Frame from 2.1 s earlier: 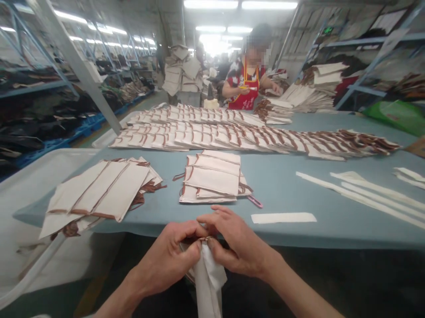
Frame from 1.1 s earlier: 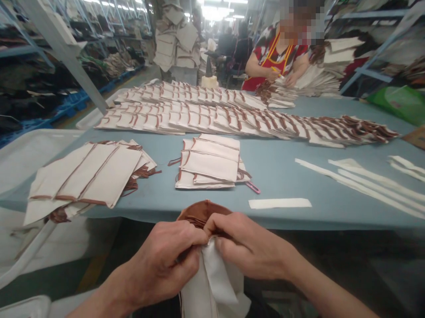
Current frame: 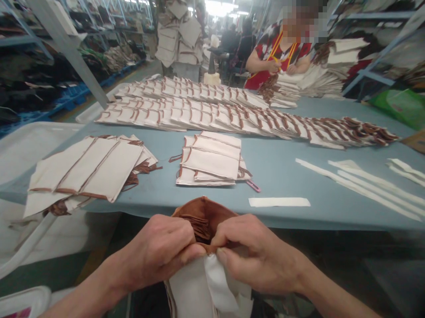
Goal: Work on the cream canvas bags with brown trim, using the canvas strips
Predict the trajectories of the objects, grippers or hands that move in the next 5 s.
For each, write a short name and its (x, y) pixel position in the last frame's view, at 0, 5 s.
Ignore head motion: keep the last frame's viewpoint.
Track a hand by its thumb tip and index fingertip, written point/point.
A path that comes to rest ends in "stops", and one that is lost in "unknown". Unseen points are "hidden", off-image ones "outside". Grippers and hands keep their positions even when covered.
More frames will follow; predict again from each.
cream canvas bag with brown trim: (86, 168) (103, 175)
left hand: (202, 241)/(181, 259) (45, 178)/(38, 177)
right hand: (226, 253)/(221, 267) (175, 202)/(180, 212)

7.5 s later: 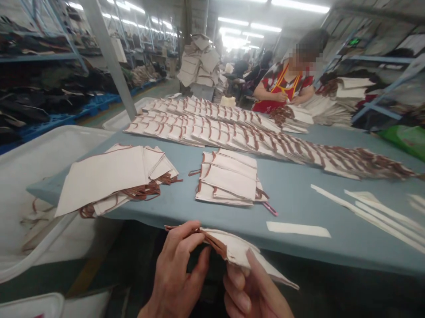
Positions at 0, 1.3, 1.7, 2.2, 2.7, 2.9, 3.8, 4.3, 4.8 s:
cream canvas bag with brown trim: (236, 250) (250, 274) (248, 263) (232, 272) (234, 271) (253, 270) (269, 255) stops
left hand: (197, 244)/(203, 240) (251, 252)/(245, 263) (241, 247)/(241, 271) (235, 245)/(234, 265) (233, 242)/(232, 262) (257, 259)/(253, 277) (268, 236)/(266, 249) (268, 232)/(263, 240) (280, 223)/(276, 230)

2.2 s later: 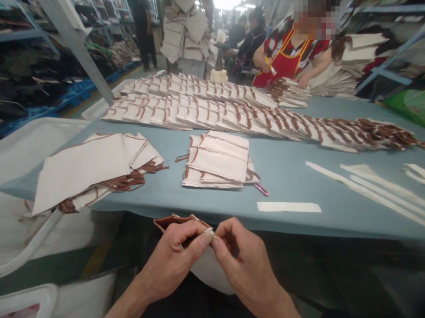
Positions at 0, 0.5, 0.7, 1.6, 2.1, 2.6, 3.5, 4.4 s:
cream canvas bag with brown trim: (206, 261) (213, 257) (234, 254) (254, 236) (253, 238) (256, 235) (268, 236) (262, 238)
white canvas strip: (289, 207) (289, 207) (289, 207) (293, 202) (294, 202) (294, 202) (300, 202) (300, 204)
left hand: (210, 233)/(210, 253) (212, 229)/(213, 247) (237, 243)/(234, 260) (253, 218)/(251, 231) (255, 213)/(250, 221) (267, 203)/(264, 210) (276, 208)/(271, 212) (267, 204)/(266, 210)
right hand: (210, 235)/(216, 247) (227, 251)/(220, 253) (244, 256)/(238, 257) (267, 203)/(266, 206) (264, 205)/(264, 207) (270, 200)/(268, 208) (276, 206)/(272, 208) (276, 203)/(273, 209)

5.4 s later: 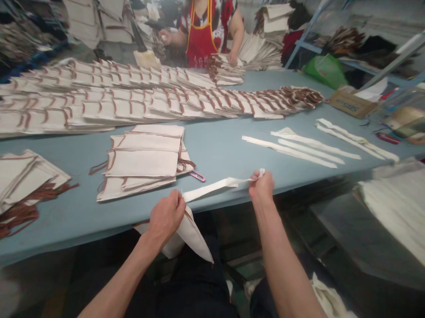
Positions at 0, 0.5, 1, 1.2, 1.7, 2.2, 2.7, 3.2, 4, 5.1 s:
cream canvas bag with brown trim: (186, 232) (186, 233) (179, 234) (175, 237) (147, 255) (112, 314) outside outside (68, 292) (59, 271)
white canvas strip: (239, 181) (267, 176) (284, 183) (225, 206) (188, 229) (127, 238) (86, 253) (94, 255) (85, 209) (84, 210)
white canvas strip: (205, 190) (212, 186) (197, 190) (191, 193) (166, 201) stops
short white canvas strip: hidden hidden hidden hidden hidden hidden hidden hidden (113, 177) (159, 162)
left hand: (181, 199)/(180, 205) (181, 195)/(181, 202) (169, 196)/(169, 197) (168, 198)/(168, 198) (142, 218)/(147, 219) (120, 247)/(143, 236) (90, 264)/(92, 289) (102, 256)/(98, 277) (44, 236)/(42, 249) (34, 237)/(35, 241)
right hand: (260, 163)/(258, 165) (293, 150)/(292, 152) (290, 156)/(280, 167) (227, 180)/(224, 193) (189, 194)/(189, 205) (132, 221)/(141, 231) (104, 244)/(111, 259) (105, 255)/(101, 269) (169, 153)/(159, 156) (168, 130)/(174, 131)

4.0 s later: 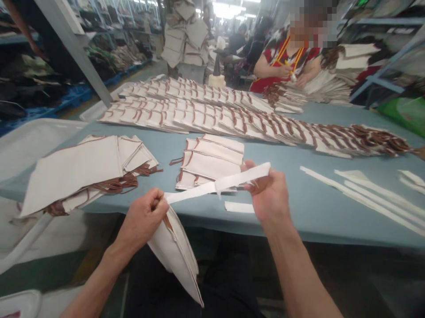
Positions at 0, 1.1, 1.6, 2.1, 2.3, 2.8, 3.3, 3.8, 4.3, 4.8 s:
cream canvas bag with brown trim: (174, 249) (145, 229) (147, 230) (162, 229) (164, 229) (169, 244) (181, 275) (160, 249) (171, 265) (186, 287)
white canvas strip: (199, 191) (169, 189) (168, 189) (147, 188) (147, 188) (171, 195) (188, 205) (190, 217) (203, 223) (200, 253)
short white canvas strip: (244, 176) (230, 168) (230, 165) (239, 171) (243, 175) stops
left hand: (164, 201)/(159, 209) (137, 197)/(134, 200) (139, 193)/(134, 191) (176, 191)/(175, 189) (175, 190)/(174, 194) (174, 199)/(163, 208) (187, 226)/(189, 233) (193, 248)/(199, 249) unknown
right hand: (266, 166)/(257, 167) (237, 142)/(239, 144) (233, 137)/(235, 138) unknown

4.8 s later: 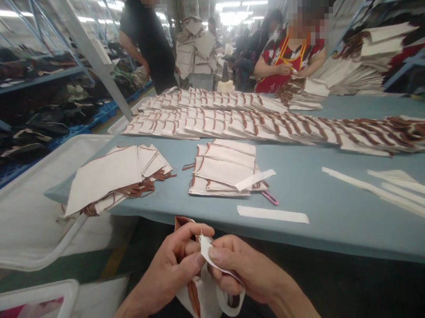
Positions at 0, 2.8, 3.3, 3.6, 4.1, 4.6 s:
cream canvas bag with brown trim: (199, 287) hidden hidden hidden (194, 260) (181, 263)
white canvas strip: (211, 254) hidden hidden hidden (219, 240) (200, 241)

